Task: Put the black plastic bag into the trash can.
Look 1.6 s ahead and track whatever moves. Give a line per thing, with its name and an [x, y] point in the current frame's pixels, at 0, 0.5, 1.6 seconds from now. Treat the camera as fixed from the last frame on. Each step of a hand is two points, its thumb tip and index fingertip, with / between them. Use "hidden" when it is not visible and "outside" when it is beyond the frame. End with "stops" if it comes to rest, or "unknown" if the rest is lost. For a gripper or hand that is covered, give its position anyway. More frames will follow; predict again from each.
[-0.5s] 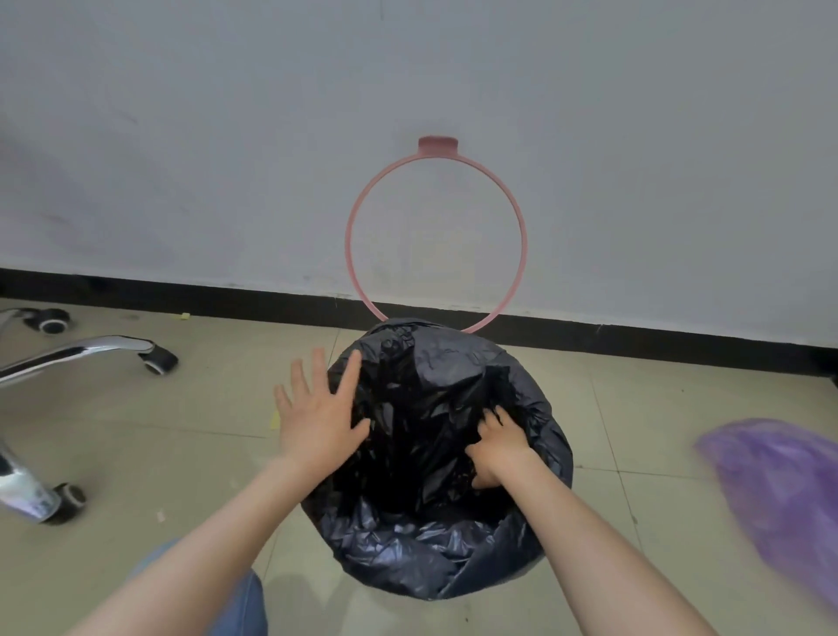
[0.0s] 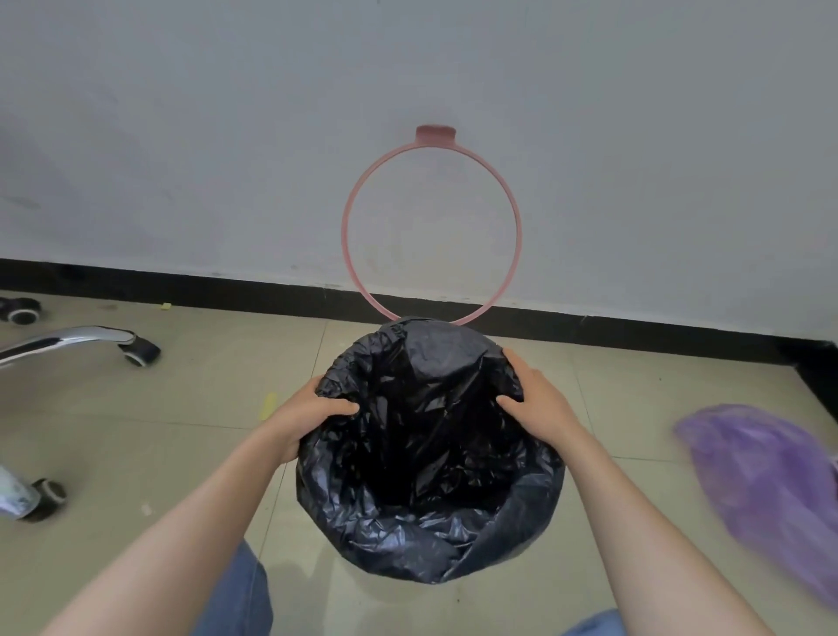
pink trash can ring: [432, 233] [429, 234] [425, 441]
left hand: [365, 408]/[351, 385] [344, 398]/[339, 365] [325, 365]/[361, 379]
right hand: [494, 395]/[501, 348] [486, 274]/[513, 274] [436, 560]/[428, 520]

